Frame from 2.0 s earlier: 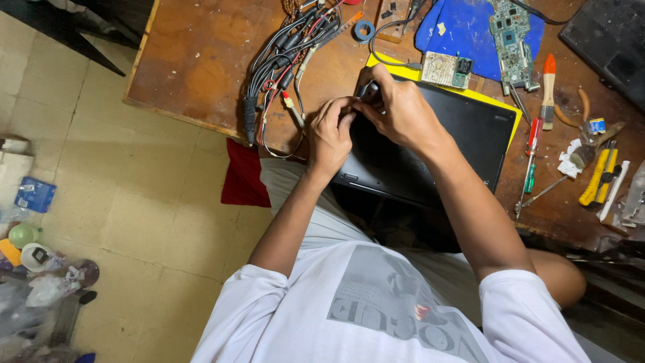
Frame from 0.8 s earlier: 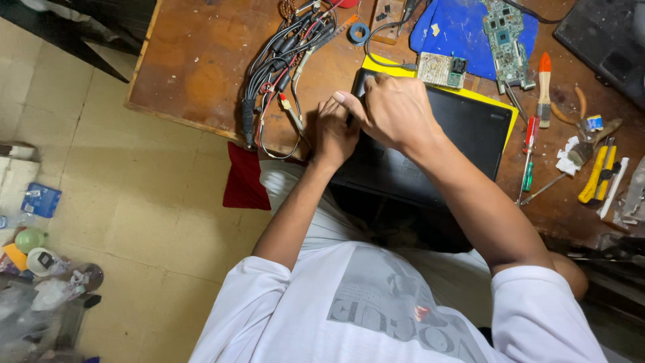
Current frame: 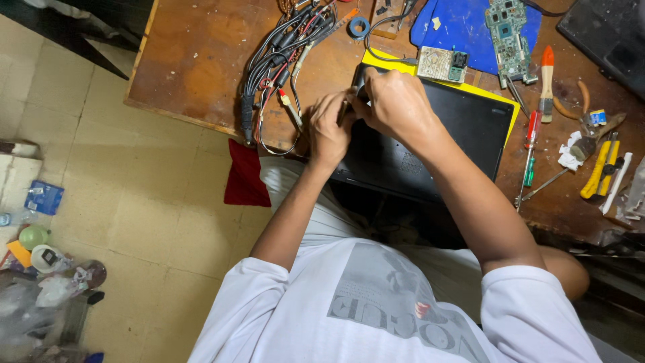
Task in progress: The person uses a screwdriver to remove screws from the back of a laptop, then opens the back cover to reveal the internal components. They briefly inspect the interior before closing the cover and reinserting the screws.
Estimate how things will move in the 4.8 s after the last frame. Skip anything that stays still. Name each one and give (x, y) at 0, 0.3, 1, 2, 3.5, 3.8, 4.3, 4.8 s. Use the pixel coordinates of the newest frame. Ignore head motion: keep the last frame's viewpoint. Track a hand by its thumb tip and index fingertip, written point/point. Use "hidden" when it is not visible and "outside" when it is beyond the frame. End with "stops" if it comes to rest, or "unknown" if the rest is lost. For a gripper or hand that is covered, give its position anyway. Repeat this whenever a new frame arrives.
dark-handled precision screwdriver: (362, 93) (362, 89) (412, 91) (457, 139) (415, 141) (409, 140) stops
left hand: (355, 110)/(353, 95) (311, 107)/(317, 97) (321, 98)/(322, 97) (406, 134)/(403, 120) (405, 160)/(406, 129) (395, 139)/(402, 145) (395, 142)/(406, 139) (392, 142)/(403, 139)
right hand: (361, 108)/(375, 93) (347, 90)/(380, 97) (398, 90)/(400, 85) (447, 138)/(454, 134) (420, 134)/(431, 149) (417, 144)/(410, 135) (418, 138)/(417, 140) (415, 138)/(416, 134)

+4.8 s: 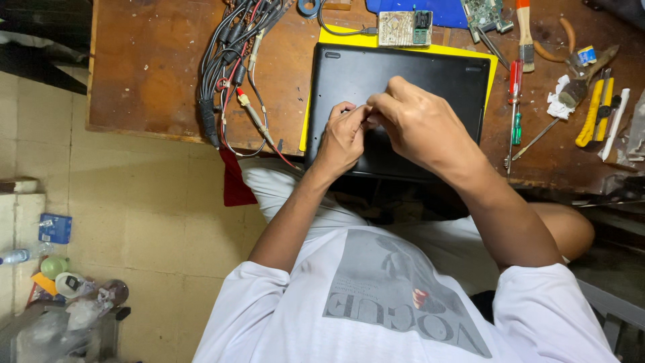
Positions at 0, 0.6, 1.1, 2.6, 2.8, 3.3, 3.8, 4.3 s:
dark-handled precision screwdriver: (371, 119) (374, 115) (377, 120) (468, 136) (469, 137) (467, 139) (444, 125) (432, 120)
left hand: (364, 122)/(374, 117) (372, 125)/(377, 115) (308, 101)/(311, 88) (411, 129)/(409, 103) (413, 130)/(413, 104) (412, 132)/(412, 108) (413, 149)/(402, 107) (411, 150)/(402, 109)
right hand: (379, 115)/(380, 111) (377, 114)/(393, 116) (376, 122)/(389, 118) (463, 133)/(472, 128) (463, 134)/(473, 129) (459, 136)/(469, 131) (429, 124)/(443, 118) (417, 124)/(425, 98)

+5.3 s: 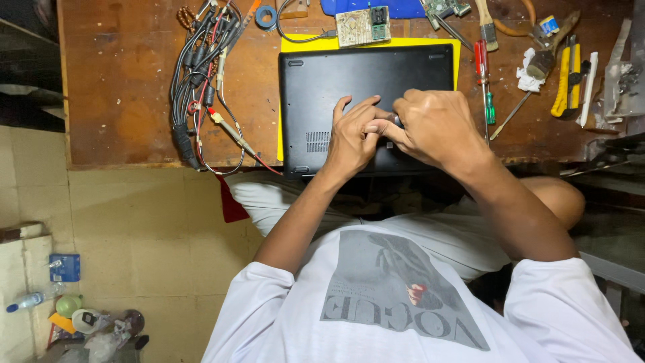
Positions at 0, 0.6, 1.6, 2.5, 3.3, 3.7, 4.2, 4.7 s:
dark-handled precision screwdriver: (397, 121) hidden (405, 102) (479, 120) (461, 121) (455, 119) (455, 129) (453, 139)
left hand: (380, 124)/(387, 122) (377, 120)/(387, 118) (276, 112)/(275, 108) (271, 109)/(267, 111) (265, 103)/(269, 103) (348, 107)/(348, 93) (402, 124)/(403, 121) (404, 138)/(407, 140)
right hand: (374, 121)/(407, 124) (383, 128)/(384, 120) (390, 97)/(410, 93) (488, 108)/(490, 117) (470, 110)/(474, 116) (467, 123)/(467, 112) (460, 139)/(464, 120) (452, 146)/(458, 129)

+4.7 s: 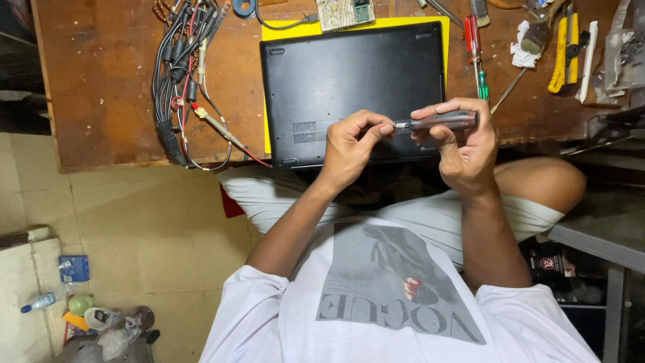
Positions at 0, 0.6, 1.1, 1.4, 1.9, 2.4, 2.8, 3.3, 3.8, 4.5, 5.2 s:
dark-handled precision screwdriver: (437, 122) (413, 149) (402, 152) (403, 153) (398, 150) (402, 149) (397, 144) (400, 154) (400, 151) stops
left hand: (390, 124)/(393, 126) (372, 131)/(364, 94) (377, 139)/(373, 108) (372, 176)/(380, 104) (357, 157)/(383, 105) (355, 158)/(381, 104) (355, 157)/(382, 104) (357, 159)/(383, 105) (364, 151)/(382, 104) (363, 153)/(383, 104) (351, 155)/(382, 104)
right hand: (436, 130)/(443, 112) (396, 154)/(403, 139) (396, 159)/(392, 141) (380, 156)/(423, 155) (386, 146)/(416, 145) (386, 152)/(410, 131) (386, 145)/(410, 136) (381, 161)/(412, 151) (378, 151)/(415, 148) (381, 156)/(424, 161) (383, 147)/(426, 157)

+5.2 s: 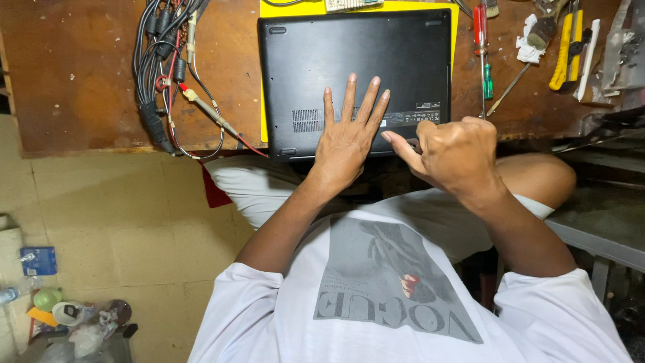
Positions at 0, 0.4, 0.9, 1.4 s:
right hand: (391, 139)/(434, 151) (387, 141)/(428, 155) (394, 141)/(419, 139) (398, 133)/(434, 147)

